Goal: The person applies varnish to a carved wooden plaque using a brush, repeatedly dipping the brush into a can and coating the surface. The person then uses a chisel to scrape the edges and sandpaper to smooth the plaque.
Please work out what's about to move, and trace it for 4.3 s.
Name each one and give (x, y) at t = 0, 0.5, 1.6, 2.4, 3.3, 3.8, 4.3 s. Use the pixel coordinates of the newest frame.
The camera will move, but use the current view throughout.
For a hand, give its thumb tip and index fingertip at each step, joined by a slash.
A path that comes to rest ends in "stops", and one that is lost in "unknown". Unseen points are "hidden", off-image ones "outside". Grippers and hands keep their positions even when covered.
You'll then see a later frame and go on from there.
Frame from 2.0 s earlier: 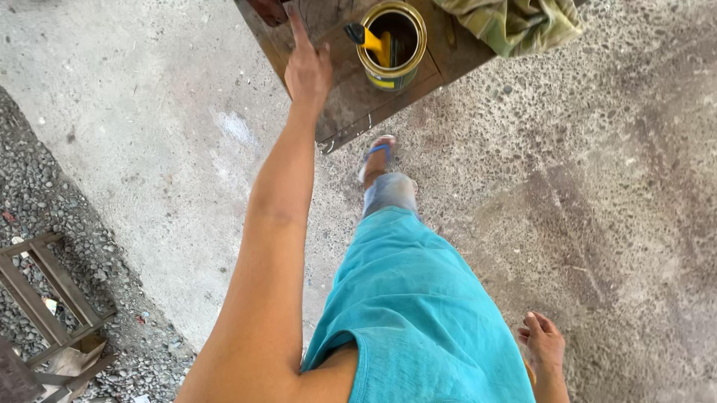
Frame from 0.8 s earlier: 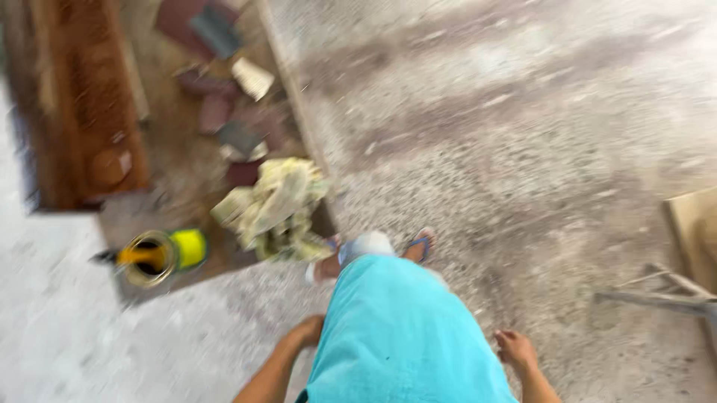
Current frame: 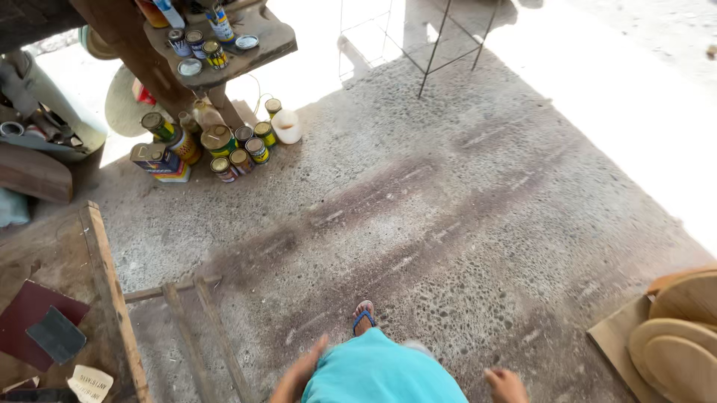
wood-handled chisel: hidden hidden outside outside outside (353, 73) (347, 210)
left hand: (337, 340)/(336, 346) (320, 195)/(316, 199) (298, 56)/(290, 65) (366, 42)/(367, 54) (372, 38)/(378, 48) (353, 112)/(348, 116) (384, 261)/(368, 255)
right hand: (471, 352)/(477, 355) (468, 253)/(467, 259) outside outside outside (358, 80)/(346, 94) (345, 198)/(338, 221)

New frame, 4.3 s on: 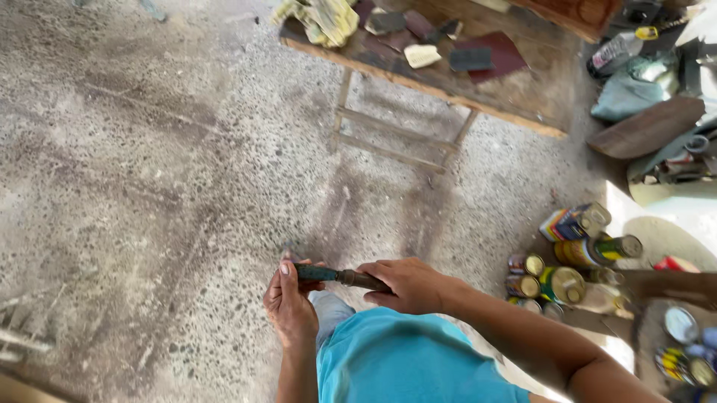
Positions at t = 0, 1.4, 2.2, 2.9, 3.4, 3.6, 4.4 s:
wood-handled chisel: (347, 278) outside outside outside outside outside outside
green and yellow varnish can with brush: hidden outside (389, 3) (387, 10) stops
left hand: (283, 268)/(305, 264) (154, 9)/(151, 20) outside outside outside outside outside
right hand: (371, 301)/(359, 274) outside (383, 3)/(405, 13) outside outside outside outside

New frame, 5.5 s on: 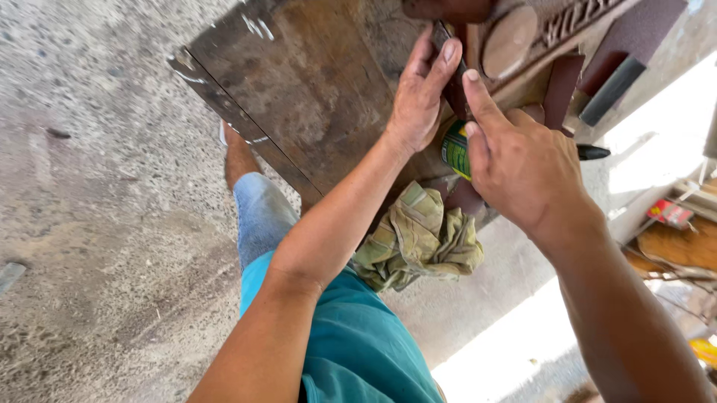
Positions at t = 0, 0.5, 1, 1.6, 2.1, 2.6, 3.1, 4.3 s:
wood-handled chisel: (468, 90) (477, 93) (475, 91) (416, 233) (295, 262) (233, 277) (193, 172) (395, 151)
left hand: (452, 52)/(453, 28) (460, 70)/(451, 27) (456, 63)/(465, 45) (297, 171)/(302, 160) outside (37, 42)/(49, 25) outside outside
right hand: (472, 127)/(471, 67) (477, 142)/(485, 85) (474, 139)/(480, 77) (408, 249)/(430, 200) (280, 266)/(320, 244) (214, 277)/(247, 272) (175, 157)/(219, 171) (410, 116)/(416, 127)

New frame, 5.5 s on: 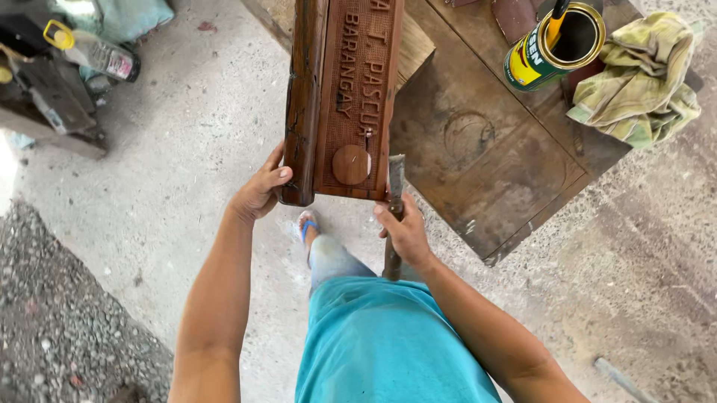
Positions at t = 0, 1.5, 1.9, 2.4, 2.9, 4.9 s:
wood-handled chisel: (394, 213) (364, 201) (360, 197) (366, 193) (370, 209) (354, 212)
carved wooden plaque: (342, 95) (328, 145) (328, 145) (328, 145) (328, 145) (365, 125)
left hand: (289, 171)/(292, 138) (356, 173)/(357, 176) (349, 173)/(351, 171) (332, 183)/(340, 128) (320, 177)/(314, 151) (318, 99)/(325, 102)
right hand: (378, 208)/(382, 193) (360, 201)/(365, 182) (356, 194)/(363, 176) (362, 196)/(363, 193) (370, 209)/(375, 205) (339, 192)/(348, 196)

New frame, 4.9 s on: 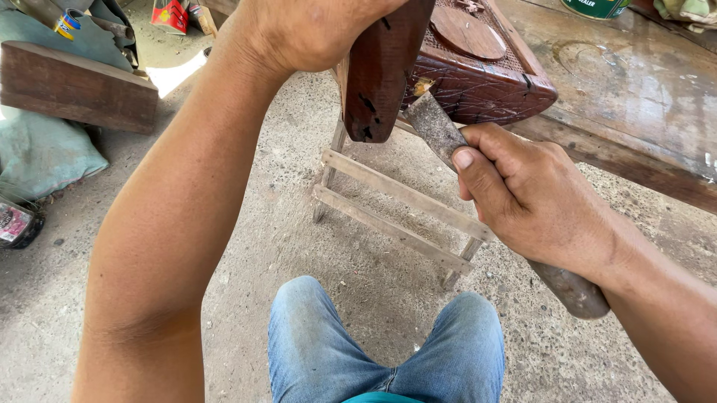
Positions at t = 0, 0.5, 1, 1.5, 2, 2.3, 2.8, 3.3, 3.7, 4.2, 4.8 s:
wood-handled chisel: (499, 196) (501, 197) (513, 129) (533, 101) (541, 77) (540, 71) (541, 70) (530, 69) (537, 77) (534, 73) (551, 71)
carved wooden plaque: (448, 62) (445, 58) (440, 54) (435, 50) (425, 43) (414, 42) (425, 33) (432, 38) (432, 40) (433, 38) (442, 32)
right hand: (458, 155)/(464, 177) (455, 150)/(460, 174) (504, 145)/(503, 90) (509, 121)/(478, 92) (504, 93)/(465, 74) (507, 83)/(457, 66) (500, 83)/(451, 65) (499, 91)/(464, 59) (509, 98)/(474, 68) (497, 87)/(462, 66) (505, 93)/(476, 64)

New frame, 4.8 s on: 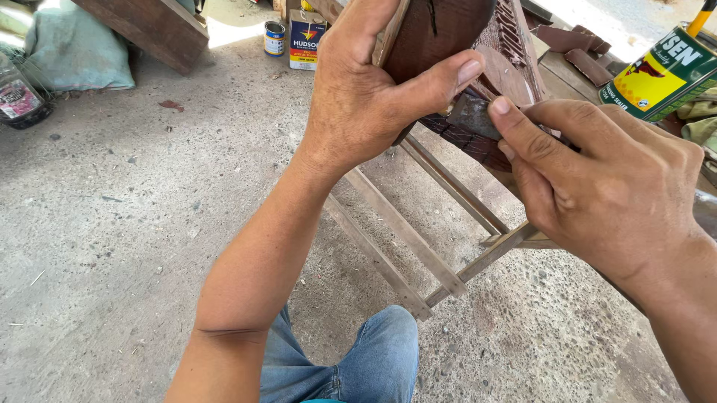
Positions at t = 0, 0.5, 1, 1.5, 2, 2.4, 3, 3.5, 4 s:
wood-handled chisel: (555, 137) (545, 147) (544, 138) (546, 131) (544, 142) (543, 137) (534, 116) (544, 136) (535, 130)
carved wooden plaque: (470, 65) (470, 74) (460, 78) (464, 70) (467, 71) (463, 72) (465, 81) stops
left hand: (472, 65)/outside (471, 63)/(443, 8) (463, 57)/(440, 30) (465, 59)/(437, 10) (463, 64)/(441, 11) (463, 60)/(440, 32) (447, 43)/(419, 52) (455, 57)/(434, 32) (457, 50)/(433, 54)
right hand: (509, 144)/(489, 103) (515, 143)/(487, 109) (501, 136)/(475, 101) (498, 132)/(471, 105) (504, 154)/(480, 115) (506, 147)/(474, 116) (497, 135)/(466, 108) (508, 146)/(475, 115) (498, 140)/(472, 114)

